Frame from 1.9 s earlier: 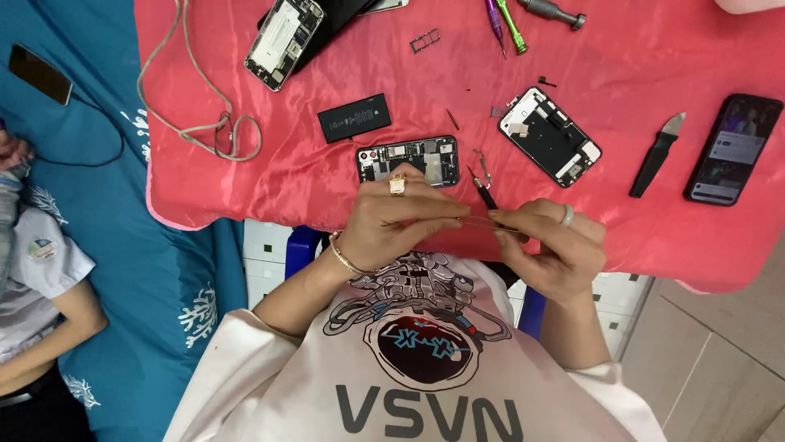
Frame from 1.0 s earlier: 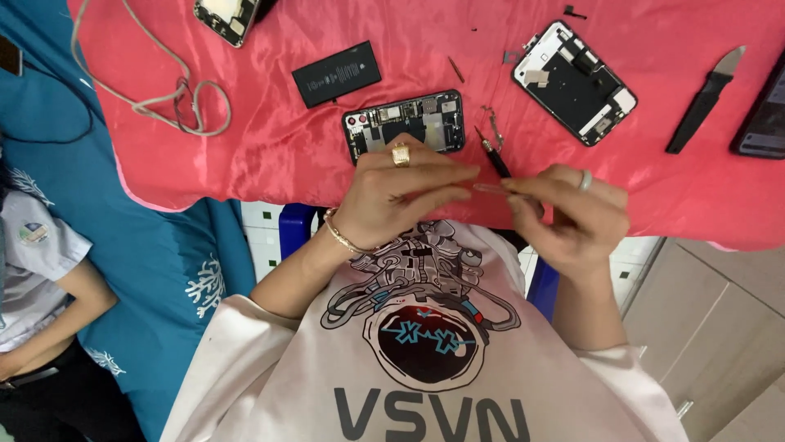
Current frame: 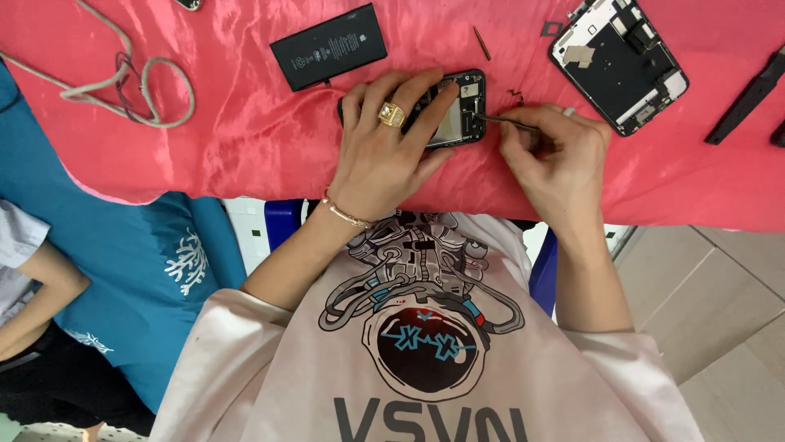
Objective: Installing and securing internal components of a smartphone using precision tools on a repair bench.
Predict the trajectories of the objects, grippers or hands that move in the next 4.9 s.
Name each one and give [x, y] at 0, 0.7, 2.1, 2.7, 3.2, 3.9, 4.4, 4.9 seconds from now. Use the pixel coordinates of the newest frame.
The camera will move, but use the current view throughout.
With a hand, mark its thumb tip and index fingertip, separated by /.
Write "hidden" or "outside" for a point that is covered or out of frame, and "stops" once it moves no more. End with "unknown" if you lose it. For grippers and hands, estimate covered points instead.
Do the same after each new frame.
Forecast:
metal tweezers: [520, 124] [517, 128] [515, 135] [510, 134] [503, 124] [517, 126] [568, 119] [563, 122]
left hand: [465, 146]/[451, 87] [461, 140]/[449, 87] [460, 141]/[449, 88] [460, 141]/[445, 91] [451, 144]/[443, 93] [451, 140]/[441, 94] [456, 141]/[445, 92] [462, 138]/[450, 89]
right hand: [509, 127]/[501, 120] [500, 125]/[499, 124] [505, 129]/[499, 124] [498, 127]/[497, 117] [497, 118]/[518, 132] [502, 128]/[499, 116] [559, 111]/[545, 99] [513, 153]/[531, 144]

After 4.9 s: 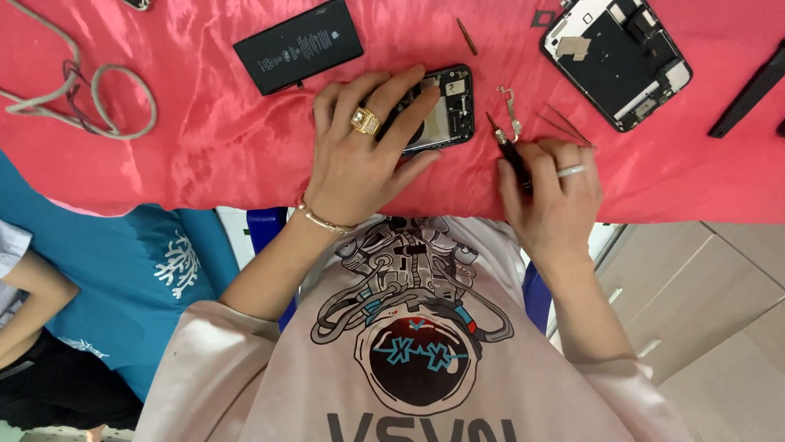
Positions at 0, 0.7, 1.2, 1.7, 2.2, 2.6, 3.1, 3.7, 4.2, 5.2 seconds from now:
metal tweezers: [569, 128] [569, 128] [569, 128] [569, 128] [569, 128] [569, 128] [569, 128] [570, 119] [571, 111] [520, 155]
black precision screwdriver: [510, 153] [503, 139] [495, 135] [497, 136] [501, 140] [504, 144] [527, 147] [516, 148] [504, 155] [504, 155]
open phone chassis with dual cameras: [402, 112] [391, 110] [389, 110] [390, 109] [388, 111] [387, 113] [388, 118] [396, 110] [390, 108] [383, 108]
left hand: [447, 144]/[432, 91] [440, 121]/[445, 107] [438, 124]/[440, 112] [441, 122]/[438, 112] [434, 119]/[434, 114] [435, 121]/[434, 114] [432, 138]/[432, 91] [443, 135]/[438, 72] [433, 138]/[431, 78] [434, 137]/[421, 78]
right hand: [504, 156]/[523, 146] [510, 137]/[497, 123] [500, 131]/[486, 117] [496, 135]/[487, 120] [499, 137]/[488, 122] [497, 142]/[482, 126] [527, 152]/[533, 124] [509, 148]/[518, 129] [560, 142]/[566, 120] [521, 151]/[502, 138]

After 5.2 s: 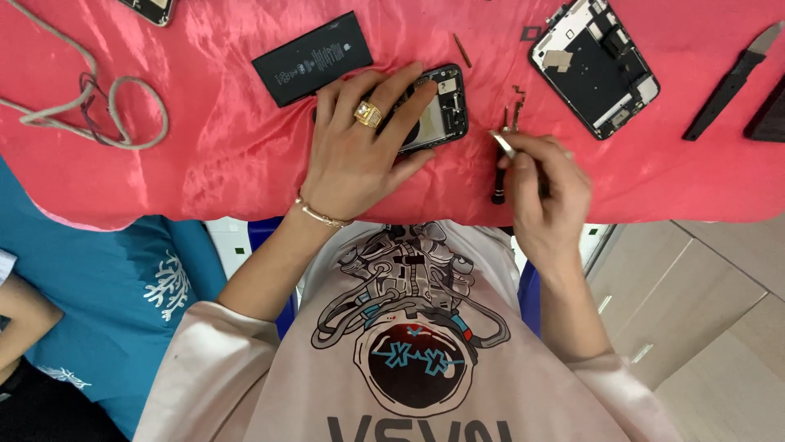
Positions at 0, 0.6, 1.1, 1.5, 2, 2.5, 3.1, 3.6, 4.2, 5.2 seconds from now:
metal tweezers: [518, 160] [494, 137] [493, 136] [491, 141] [487, 135] [487, 136] [540, 142] [525, 140] stops
black precision screwdriver: [502, 165] [502, 165] [502, 165] [502, 165] [502, 165] [502, 165] [502, 165] [514, 159] [485, 154] [518, 162]
left hand: [442, 142]/[431, 87] [432, 135]/[419, 83] [428, 142]/[416, 82] [426, 148]/[414, 85] [423, 150]/[415, 85] [422, 152]/[415, 83] [431, 140]/[419, 86] [442, 144]/[428, 87] [434, 143]/[424, 90] [435, 140]/[422, 88]
right hand: [523, 152]/[505, 141] [467, 126]/[466, 114] [462, 120]/[460, 111] [468, 131]/[468, 121] [462, 124]/[461, 119] [460, 124]/[458, 115] [535, 151]/[544, 131] [516, 170]/[522, 153] [480, 163]/[484, 141] [516, 168]/[519, 148]

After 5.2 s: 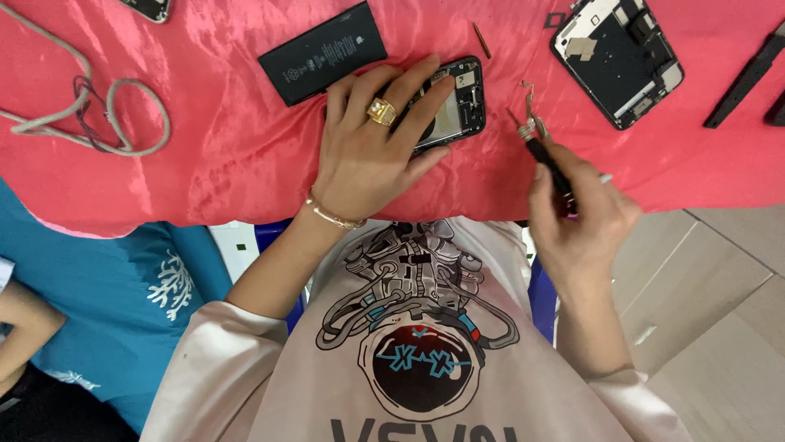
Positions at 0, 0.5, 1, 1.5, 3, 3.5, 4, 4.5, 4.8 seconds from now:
metal tweezers: [541, 129] [541, 129] [588, 129] [534, 138] [502, 123] [501, 123] [493, 111] stops
black precision screwdriver: [542, 158] [521, 166] [506, 167] stops
left hand: [457, 138]/[446, 84] [477, 143]/[465, 82] [470, 141]/[459, 84] [464, 138]/[448, 82] [454, 120]/[442, 76] [456, 122]/[442, 78] [454, 123]/[441, 77] stops
right hand: [543, 167]/[546, 145] [531, 174]/[543, 160] [612, 136]/[604, 122] [528, 133]/[530, 123] [499, 118]/[501, 113] [498, 120]/[503, 111] [494, 109]/[500, 102] [511, 92]/[506, 103] [522, 90]/[517, 112]

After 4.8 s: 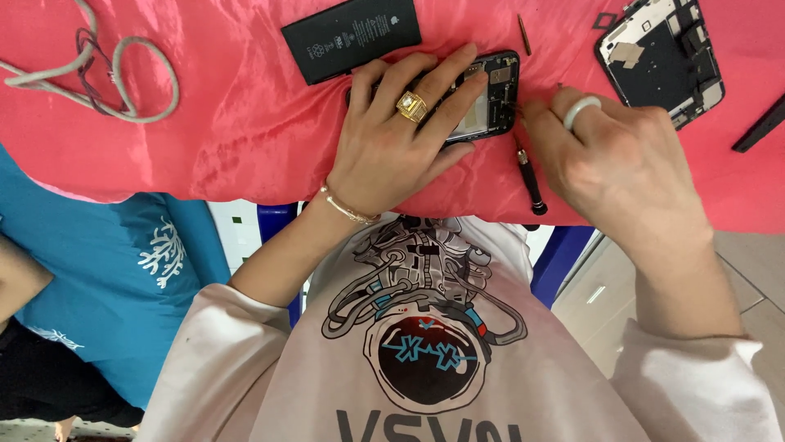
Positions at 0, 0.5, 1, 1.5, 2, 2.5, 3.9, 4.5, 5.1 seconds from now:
metal tweezers: [520, 110] [519, 115] [549, 151] [564, 219] [584, 235] [600, 245] [592, 245] stops
left hand: [488, 132]/[478, 77] [486, 138]/[477, 79] [474, 146]/[471, 115] [523, 210]/[546, 200] [531, 213]/[550, 204] [542, 225]/[559, 213] [542, 224]/[559, 216] [546, 226]/[550, 217] [552, 232]/[561, 217]
right hand: [566, 97]/[557, 121] [570, 99]/[562, 135] [548, 151]/[561, 144] [557, 218]/[575, 201] [576, 237]/[599, 219] [586, 248]/[603, 234] [573, 239]/[591, 228] [575, 242]/[594, 227] [578, 236]/[597, 225]

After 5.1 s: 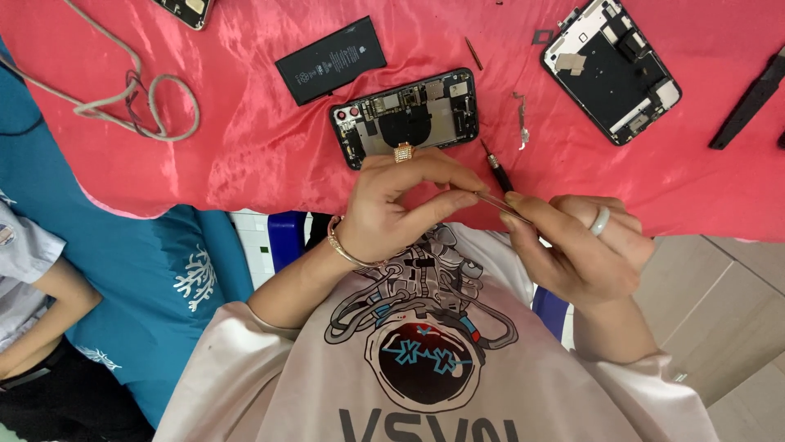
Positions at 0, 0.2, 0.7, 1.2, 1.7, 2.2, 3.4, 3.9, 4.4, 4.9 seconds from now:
metal tweezers: [513, 211] [513, 211] [520, 147] [510, 132] [506, 127] [503, 123] [492, 121] stops
open phone chassis with dual cameras: [405, 118] [405, 118] [405, 117] [416, 131] [432, 158] stops
left hand: [475, 200]/[480, 186] [476, 196]/[481, 185] [458, 144]/[451, 113] [457, 143]/[435, 89] [440, 143]/[419, 100] [436, 140]/[417, 98] stops
right hand: [507, 208]/[520, 196] [505, 208]/[521, 195] [500, 140]/[503, 140] [488, 125]/[493, 128] [490, 122]/[491, 124] [486, 118]/[488, 120] [479, 118]/[483, 120] stops

